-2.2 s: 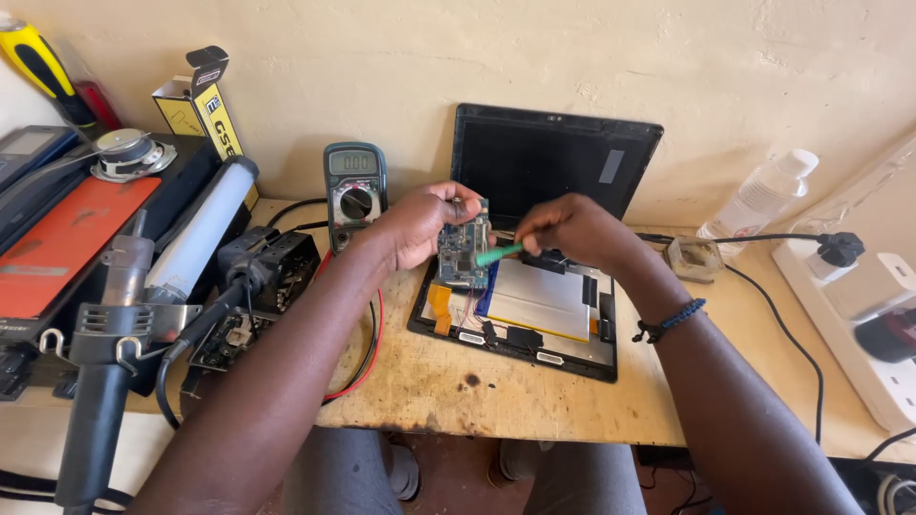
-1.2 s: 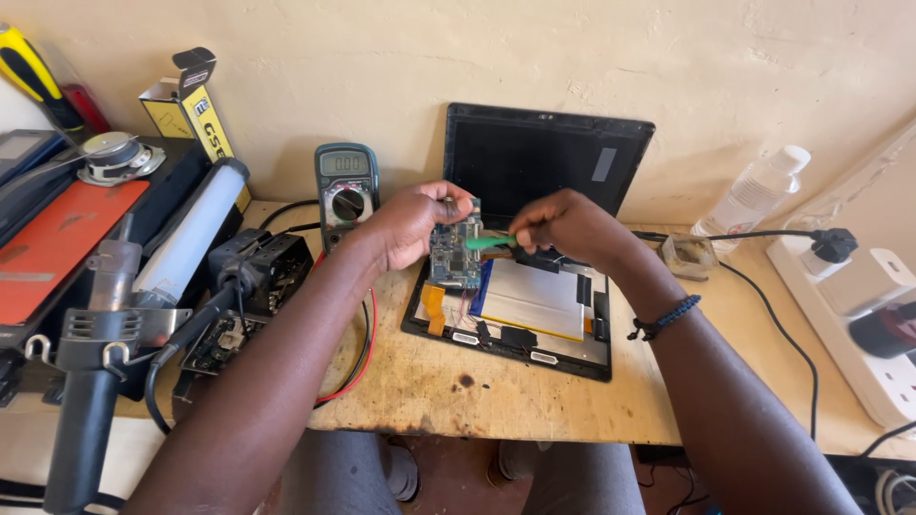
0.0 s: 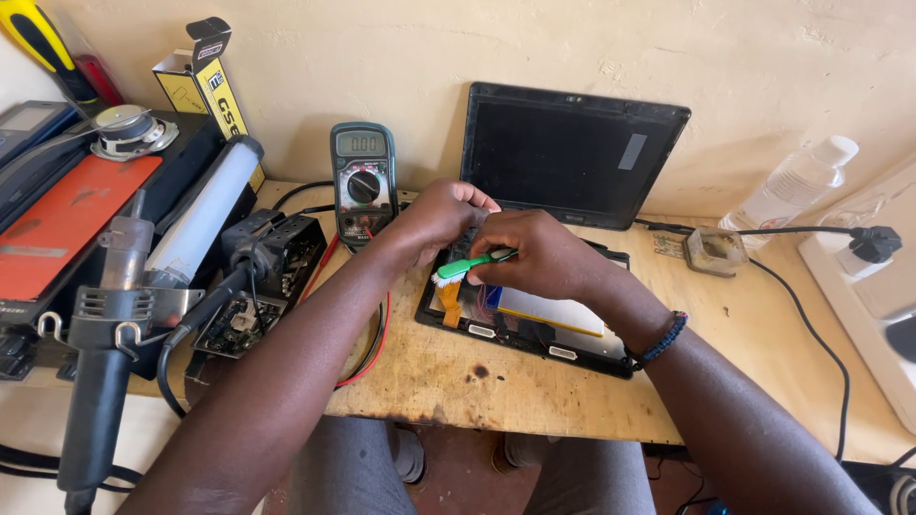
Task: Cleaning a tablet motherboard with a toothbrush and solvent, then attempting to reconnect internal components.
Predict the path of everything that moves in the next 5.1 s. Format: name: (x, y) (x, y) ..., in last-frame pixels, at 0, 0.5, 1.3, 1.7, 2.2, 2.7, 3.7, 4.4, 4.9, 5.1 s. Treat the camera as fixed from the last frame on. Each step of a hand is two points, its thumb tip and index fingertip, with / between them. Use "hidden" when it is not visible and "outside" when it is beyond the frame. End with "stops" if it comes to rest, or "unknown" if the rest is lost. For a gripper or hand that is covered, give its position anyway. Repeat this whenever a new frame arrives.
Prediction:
blue tablet motherboard: (458, 249) (460, 250) (474, 250) (474, 251) (473, 251) (473, 250) (473, 251) (487, 244) (482, 239) (497, 238)
green toothbrush: (484, 260) (485, 260) (499, 252) (498, 254) (511, 265) (499, 252) (505, 263) (535, 175) (540, 176) (549, 173)
left hand: (495, 219)/(503, 214) (494, 221)/(504, 214) (499, 220)/(501, 214) (500, 222)/(503, 216) (499, 221)/(503, 217) (498, 223)/(504, 218) (498, 219)/(504, 215) (486, 177)/(498, 192) (483, 151)/(493, 187) (494, 147)/(508, 187)
right hand: (476, 271)/(465, 259) (477, 267)/(465, 260) (505, 248)/(492, 248) (507, 248)/(490, 248) (523, 254)/(506, 256) (510, 242)/(495, 244) (512, 248)/(495, 253) (547, 178)/(536, 186) (538, 188)/(535, 186) (547, 189)/(545, 188)

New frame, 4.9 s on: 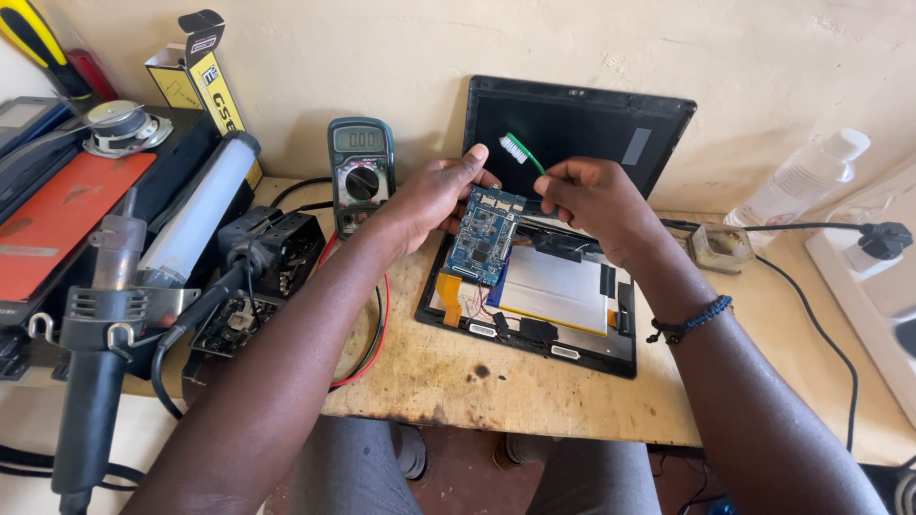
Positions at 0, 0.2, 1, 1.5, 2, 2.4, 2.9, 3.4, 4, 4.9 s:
green toothbrush: (542, 172) (552, 169) (540, 193) (524, 208) (540, 186) (539, 193) (532, 203) (518, 203) (513, 219) (505, 237)
left hand: (485, 145)/(495, 182) (496, 142)/(510, 182) (484, 226)/(495, 196) (488, 232)/(501, 201) (482, 226)/(496, 195) (486, 227)/(502, 194) (497, 195)/(505, 191) (489, 188)/(495, 192) (491, 189)/(494, 194) (500, 197)/(501, 200)
right hand: (541, 184)/(537, 181) (550, 185)/(547, 184) (551, 194)/(546, 181) (532, 203)/(523, 196) (549, 184)/(544, 174) (555, 191)/(546, 181) (547, 196)/(537, 189) (530, 197)/(527, 194) (527, 211)/(521, 209) (517, 229)/(509, 227)

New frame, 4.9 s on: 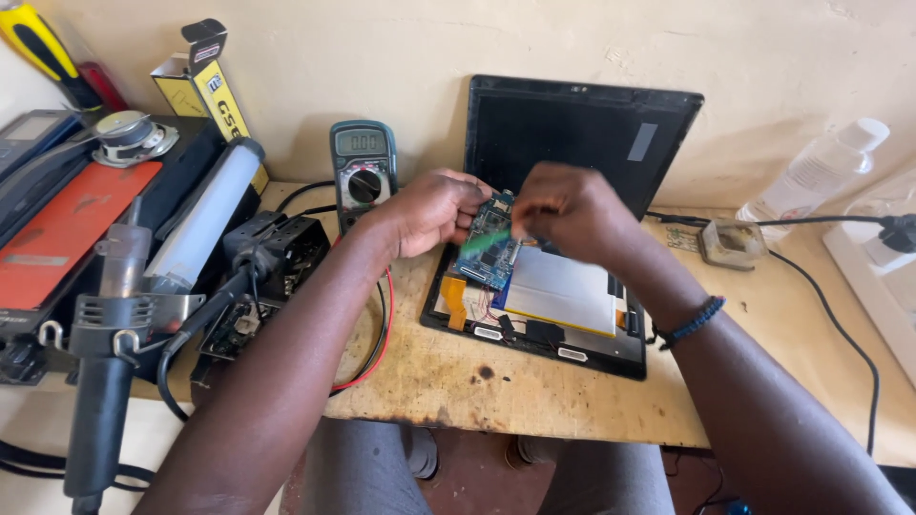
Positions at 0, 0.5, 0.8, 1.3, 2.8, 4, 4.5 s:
green toothbrush: (505, 235) (505, 259) (514, 257) (524, 261) (568, 146) (560, 183) (560, 177)
left hand: (499, 194)/(501, 197) (501, 191)/(503, 195) (497, 188)/(500, 192) (491, 196)/(495, 200) (495, 183)/(502, 185) (488, 135)/(537, 220) (479, 131)/(531, 212)
right hand: (517, 227)/(508, 224) (513, 251)/(506, 251) (525, 251)/(518, 249) (536, 251)/(523, 249) (577, 151)/(571, 161) (537, 201)/(529, 196) (536, 188)/(527, 188)

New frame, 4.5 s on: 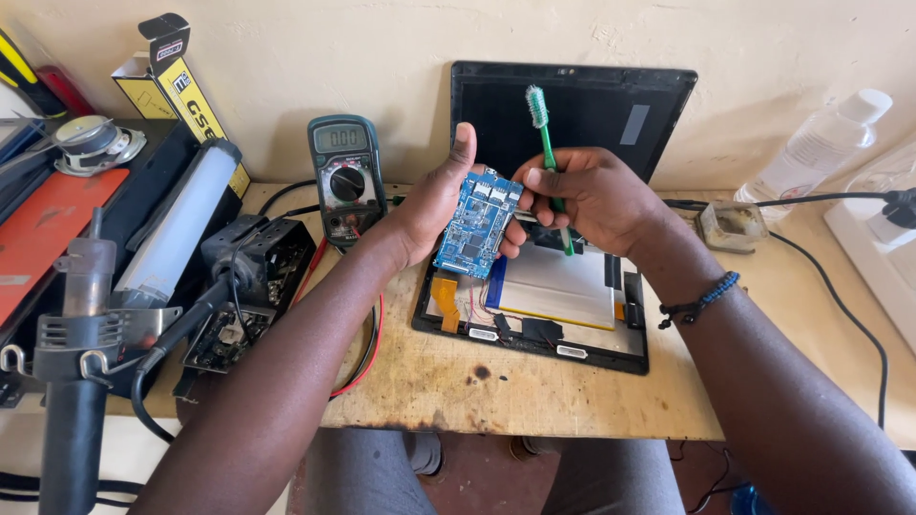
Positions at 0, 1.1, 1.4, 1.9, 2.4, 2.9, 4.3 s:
green toothbrush: (551, 167) (552, 172) (649, 117) (664, 128) (862, 81) hidden hidden
clear solvent bottle with white cap: (811, 153) (811, 153) (811, 153) (811, 153) (811, 153) (811, 153) (787, 142)
left hand: (462, 122)/(521, 206) (441, 112)/(512, 182) (448, 120)/(506, 181) stops
right hand: (526, 180)/(518, 180) (535, 161)/(525, 156) (616, 90)/(624, 109) (636, 95)/(650, 114) (816, 83)/(824, 77) (850, 74)/(845, 114) (823, 55)/(894, 108)

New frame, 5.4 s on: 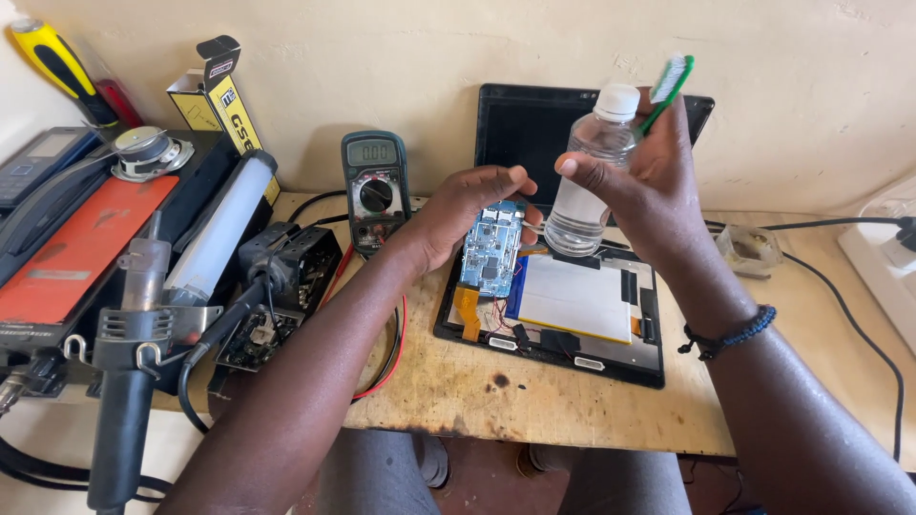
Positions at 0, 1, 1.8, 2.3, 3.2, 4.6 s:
green toothbrush: (651, 117) (605, 148) (631, 164) (596, 172) (580, 173) (582, 169)
clear solvent bottle with white cap: (590, 175) (568, 176) (584, 185) (569, 164) (548, 156) (550, 156)
left hand: (523, 175)/(532, 193) (507, 148)/(543, 199) (496, 157)/(515, 202) (474, 148)/(515, 212) (475, 150)/(529, 199) (472, 149)/(518, 189)
right hand: (565, 162)/(617, 94) (538, 187)/(567, 128) (604, 191)/(552, 150) (572, 185)/(512, 165) (520, 168)/(489, 171) (529, 162)/(494, 159)

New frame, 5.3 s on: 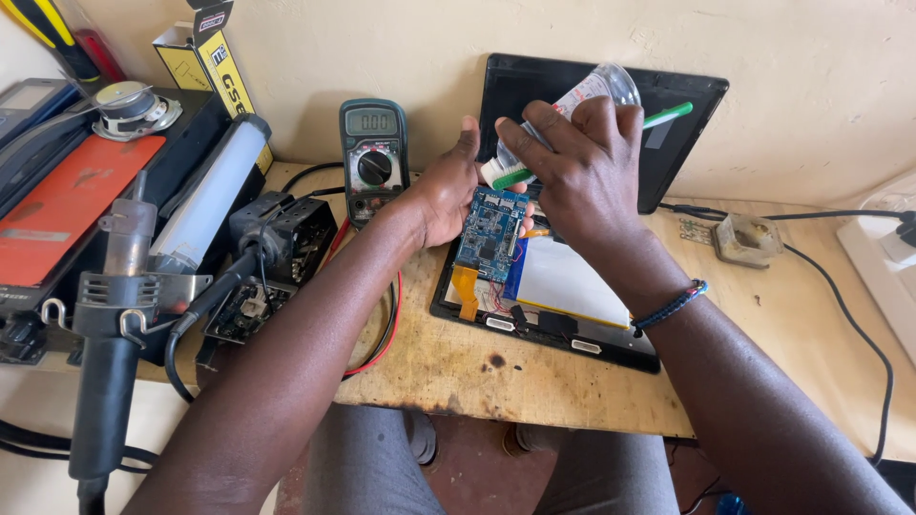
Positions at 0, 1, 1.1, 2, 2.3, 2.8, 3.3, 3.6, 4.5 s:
green toothbrush: (590, 146) (587, 150) (586, 150) (578, 155) (579, 159) (586, 165) (616, 161) (807, 106) (885, 166)
clear solvent bottle with white cap: (564, 123) (560, 126) (559, 126) (546, 139) (546, 142) (552, 148) (560, 146) (789, 69) (817, 183)
left hand: (470, 116)/(530, 167) (466, 116)/(529, 161) (465, 117)/(523, 163) (476, 101)/(512, 141) (457, 106)/(513, 158) (466, 106)/(524, 169) (456, 108)/(530, 184) (470, 114)/(522, 185) (470, 111)/(522, 184)
right hand: (522, 138)/(502, 123) (548, 135)/(501, 118) (537, 131)/(501, 118) (517, 148)/(482, 121) (523, 155)/(482, 132) (536, 163)/(484, 141) (555, 164)/(538, 101) (738, 43)/outside (800, 149)/outside

